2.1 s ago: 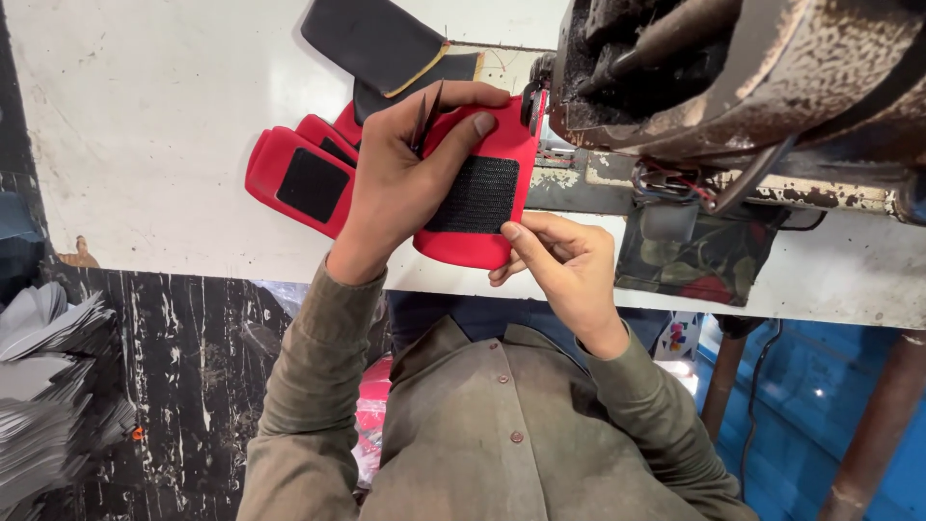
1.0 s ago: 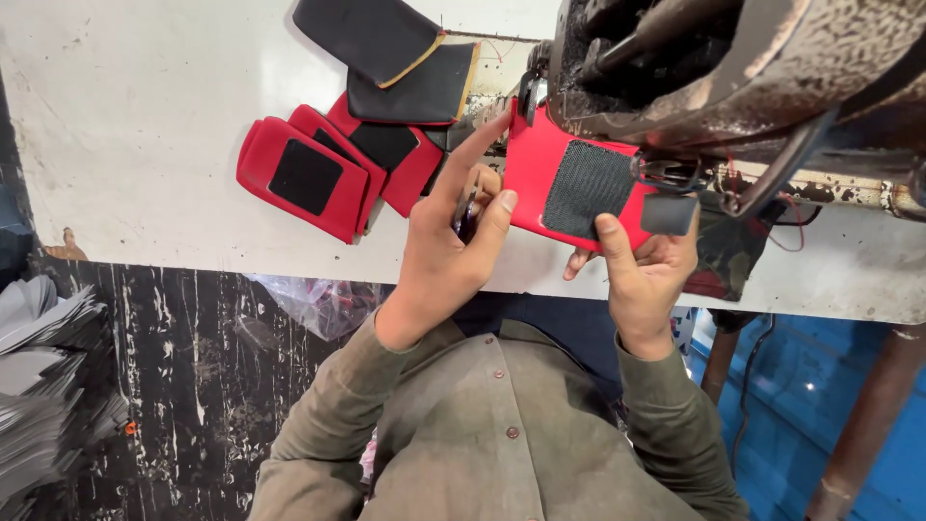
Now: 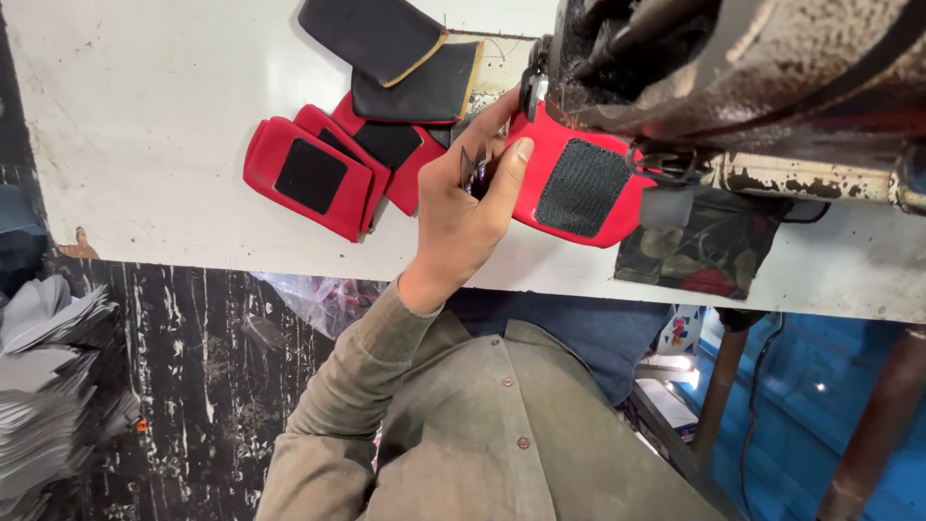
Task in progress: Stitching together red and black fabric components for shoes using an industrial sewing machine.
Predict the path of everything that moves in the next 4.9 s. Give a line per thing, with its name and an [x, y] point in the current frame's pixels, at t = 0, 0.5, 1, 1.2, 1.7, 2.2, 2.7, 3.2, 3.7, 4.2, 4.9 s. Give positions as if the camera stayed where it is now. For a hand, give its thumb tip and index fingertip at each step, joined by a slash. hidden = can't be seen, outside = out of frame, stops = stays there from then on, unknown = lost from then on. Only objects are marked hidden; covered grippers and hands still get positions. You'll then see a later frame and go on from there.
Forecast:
red and black fabric shoe piece with velcro patch: [576, 181] [572, 174] [567, 173] [566, 177] [564, 154] [568, 147] [539, 78] outside outside [490, 28] [469, 24]
purple-handled thread snips: [475, 174] [466, 166] [462, 218] [458, 218] [458, 178] [458, 161] [467, 102] [470, 82] [469, 79] [439, 127] [445, 123]
left hand: [523, 148]/[514, 88] [521, 143]/[508, 95] [504, 200]/[491, 139] [499, 201]/[489, 148] [502, 159]/[496, 112] [506, 147]/[506, 99] [507, 93]/[514, 57] [514, 69]/[515, 34] [517, 67]/[516, 27] [501, 98]/[500, 76] [492, 90]/[487, 72]
right hand: [686, 247]/[705, 209] [744, 288]/[765, 228] [593, 226]/[620, 182] [588, 224]/[602, 194] [597, 190]/[610, 164] [609, 174]/[628, 161] [612, 139]/[618, 138] [621, 119]/[626, 111] [630, 120]/[622, 108] [599, 141]/[614, 110] [566, 165]/[532, 103]

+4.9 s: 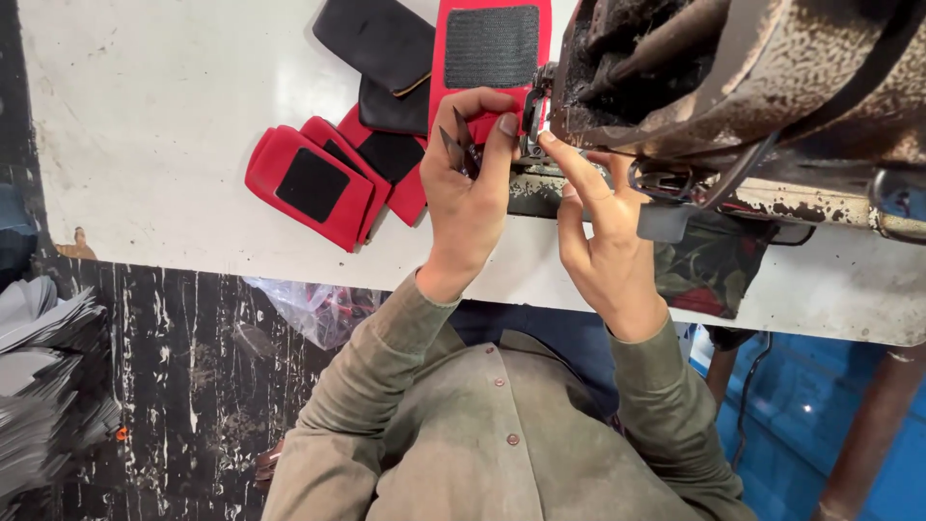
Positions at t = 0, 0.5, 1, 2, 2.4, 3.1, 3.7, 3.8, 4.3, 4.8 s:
red and black fabric shoe piece with velcro patch: [489, 61] [478, 78] [460, 155] [462, 103] [469, 75] [458, 65] [514, 128] [530, 210] [580, 205] [584, 187]
purple-handled thread snips: [462, 149] [398, 112] [444, 220] [457, 175] [459, 142] [465, 137] [504, 75] [496, 105] [462, 226] [473, 186]
left hand: [507, 120]/[503, 104] [455, 122]/[450, 73] [500, 208]/[496, 166] [512, 156]/[503, 111] [517, 128]/[513, 87] [514, 114]/[506, 74] [523, 61]/[524, 46] [520, 136]/[523, 114] [507, 211]/[512, 170] [520, 172]/[525, 141]
right hand: [573, 193]/[545, 135] [581, 199]/[553, 134] [583, 210]/[553, 139] [584, 207]/[563, 152] [586, 209]/[567, 157] [567, 209]/[588, 158] [584, 231]/[578, 184] [604, 259]/[620, 178] [587, 265]/[606, 233] [615, 225]/[632, 205]

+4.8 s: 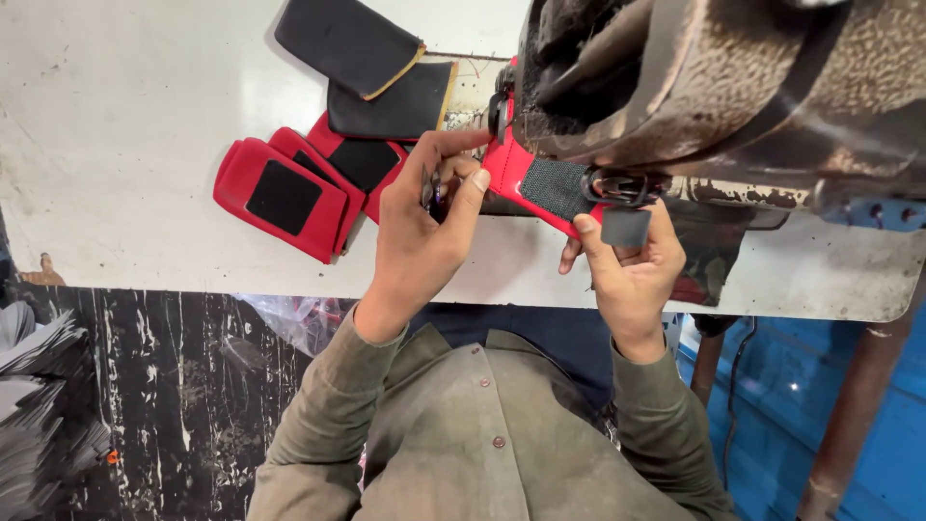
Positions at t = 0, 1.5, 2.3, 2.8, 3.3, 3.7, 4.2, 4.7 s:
red and black fabric shoe piece with velcro patch: [547, 184] [509, 17] [442, 61] [435, 59] [439, 55] [410, 118] [418, 158] [426, 151]
purple-handled thread snips: [433, 191] [442, 82] [420, 162] [420, 153] [422, 147] [368, 169] [416, 228] [419, 220]
left hand: [480, 174]/[483, 142] [493, 69]/[502, 17] [475, 131]/[461, 114] [470, 117]/[456, 103] [472, 112]/[459, 97] [431, 166]/[423, 121] [468, 207]/[465, 168] [467, 200]/[468, 160]
right hand: [583, 220]/[598, 199] [611, 174]/[619, 144] [523, 176]/[509, 125] [538, 186]/[505, 128] [545, 198]/[503, 123] [550, 194]/[515, 128] [551, 205]/[513, 132] [557, 207]/[517, 135]

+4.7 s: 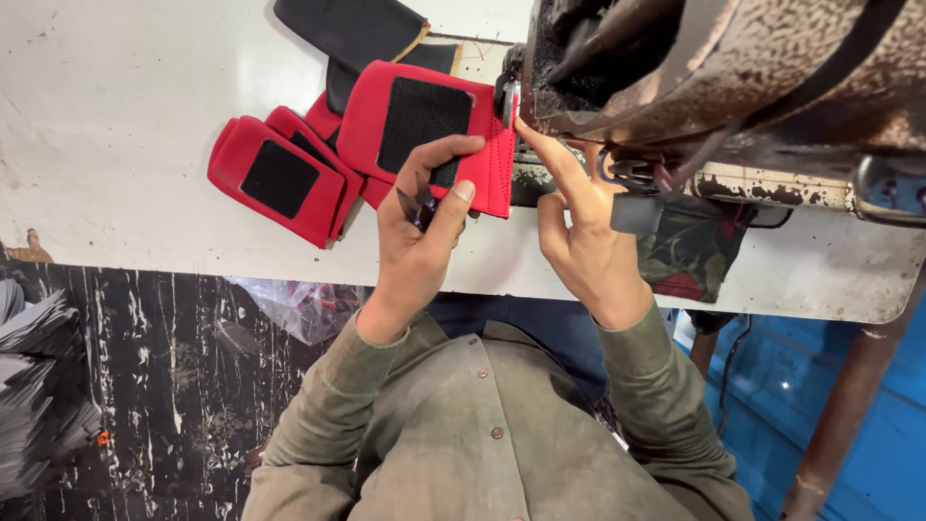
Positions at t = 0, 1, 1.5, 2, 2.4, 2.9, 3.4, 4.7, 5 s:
red and black fabric shoe piece with velcro patch: [428, 133] [447, 44] [453, 23] outside [481, 6] [481, 6] [481, 6] hidden hidden
red and black fabric shoe piece with velcro patch: [350, 25] [350, 25] [350, 25] [350, 25] [322, 8] [375, 167] [399, 82] [420, 36] [421, 32]
purple-handled thread snips: [418, 207] [441, 117] [446, 98] outside [349, 59] [386, 282] [423, 156] [429, 103] [429, 91]
left hand: [468, 187]/[470, 146] [482, 107]/[499, 65] [490, 82]/[507, 44] outside [340, 67]/[337, 41] [437, 230]/[419, 183] [475, 138]/[463, 107] [483, 83]/[478, 78] [483, 73]/[475, 69]
right hand: [560, 195]/[523, 119] [843, 287]/[880, 250] [878, 282]/[904, 246] [809, 267]/[803, 237] [589, 241]/[580, 227] [484, 202]/[468, 188] [508, 157]/[506, 144] [556, 211]/[562, 179] [559, 177]/[577, 129]

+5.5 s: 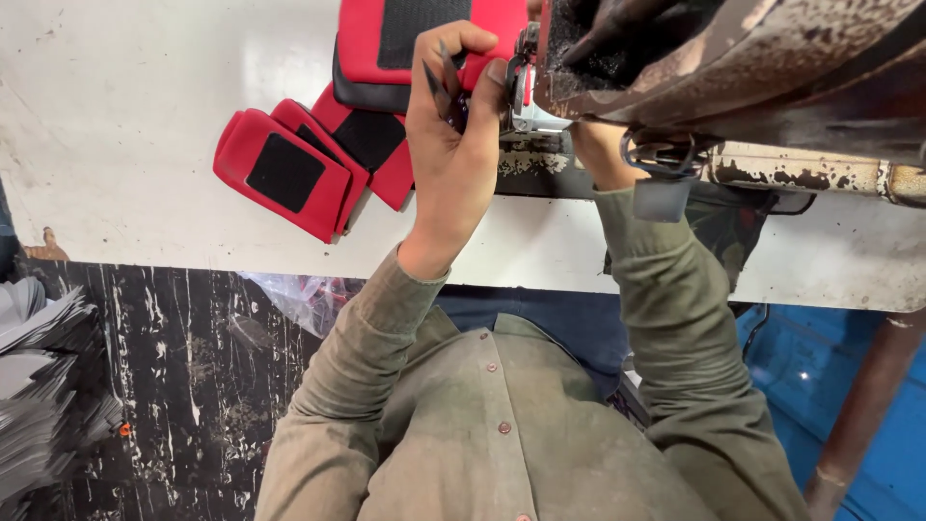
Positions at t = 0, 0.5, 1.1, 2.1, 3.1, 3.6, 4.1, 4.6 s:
red and black fabric shoe piece with velcro patch: [427, 32] [513, 73] [490, 53] [454, 71] [473, 212] [463, 192] [567, 210] [573, 204]
purple-handled thread snips: [447, 87] [482, 37] outside hidden [400, 163] [379, 131] [450, 176] [461, 198]
left hand: [503, 66]/[494, 56] [523, 11]/[512, 2] outside [532, 23]/[530, 32] [471, 159]/[460, 100] [453, 123]/[459, 96] [503, 168]/[511, 104] [504, 175]/[503, 114]
right hand: [662, 103]/[632, 80] [663, 109]/[641, 89] [652, 89]/[655, 67] [605, 99]/[587, 108] [512, 258]/[499, 267] [490, 252]/[477, 275] [618, 228]/[607, 205] [608, 231]/[630, 186]

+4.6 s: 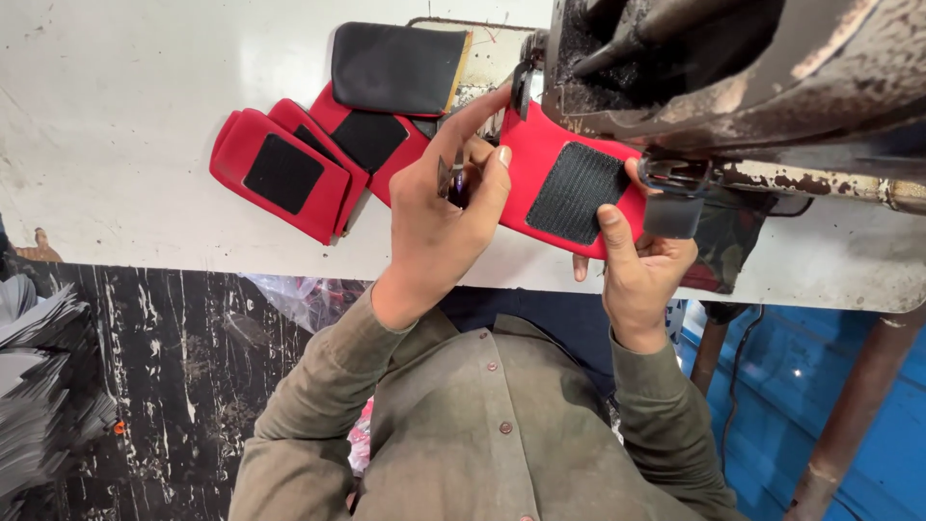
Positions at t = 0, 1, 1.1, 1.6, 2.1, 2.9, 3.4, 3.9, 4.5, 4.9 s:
red and black fabric shoe piece with velcro patch: [570, 184] [558, 138] [550, 133] outside outside outside [467, 14] [454, 17] [427, 117] [423, 87]
purple-handled thread snips: [454, 179] [444, 159] [444, 135] [452, 89] [455, 31] [426, 73] [434, 116] [352, 97] [428, 211] [425, 179]
left hand: [499, 154]/[497, 90] [494, 135]/[491, 74] [495, 123]/[495, 58] [492, 59]/outside [507, 26]/outside [496, 64]/[500, 29] [495, 85]/[492, 64] [424, 92]/[418, 49] [479, 179]/[470, 128] [477, 149]/[472, 93]
right hand: [606, 212]/[628, 165] [606, 163]/[630, 145] [617, 155]/[628, 140] [651, 135]/[653, 101] [688, 110]/[686, 83] [620, 127]/[636, 107] [556, 162]/[531, 99] [557, 165]/[533, 97] [562, 174]/[531, 94] [564, 176]/[526, 100]

